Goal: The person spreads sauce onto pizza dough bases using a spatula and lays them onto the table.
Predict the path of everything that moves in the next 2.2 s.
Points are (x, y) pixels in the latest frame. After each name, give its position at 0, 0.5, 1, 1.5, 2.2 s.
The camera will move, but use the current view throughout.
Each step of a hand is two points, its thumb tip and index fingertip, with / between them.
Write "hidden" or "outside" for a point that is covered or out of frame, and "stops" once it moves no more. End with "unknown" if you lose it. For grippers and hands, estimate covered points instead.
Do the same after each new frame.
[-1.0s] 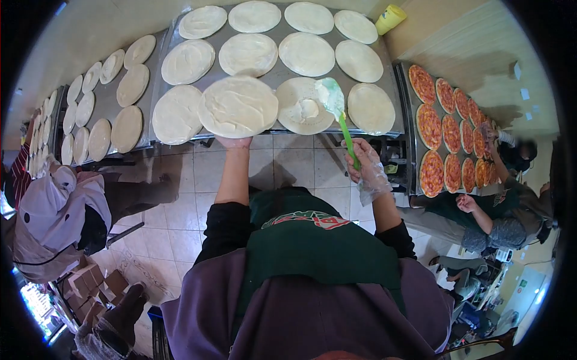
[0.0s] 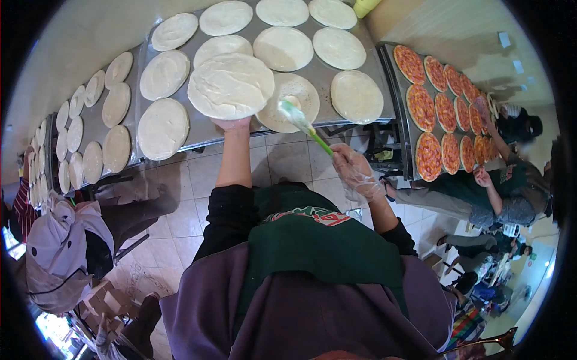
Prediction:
sauce-covered pizza base: (231, 86) (220, 112) stops
green spatula: (308, 130) (315, 118) (319, 113) (328, 111) (298, 126)
left hand: (203, 98)/(216, 75) (201, 129)/(206, 115) (233, 145)/(243, 143) (261, 116)/(280, 109) (258, 119)/(274, 103)
right hand: (334, 156)/(331, 154) (338, 144)/(336, 143) (340, 139)/(336, 139) (347, 140)/(343, 140) (329, 160)/(328, 152)

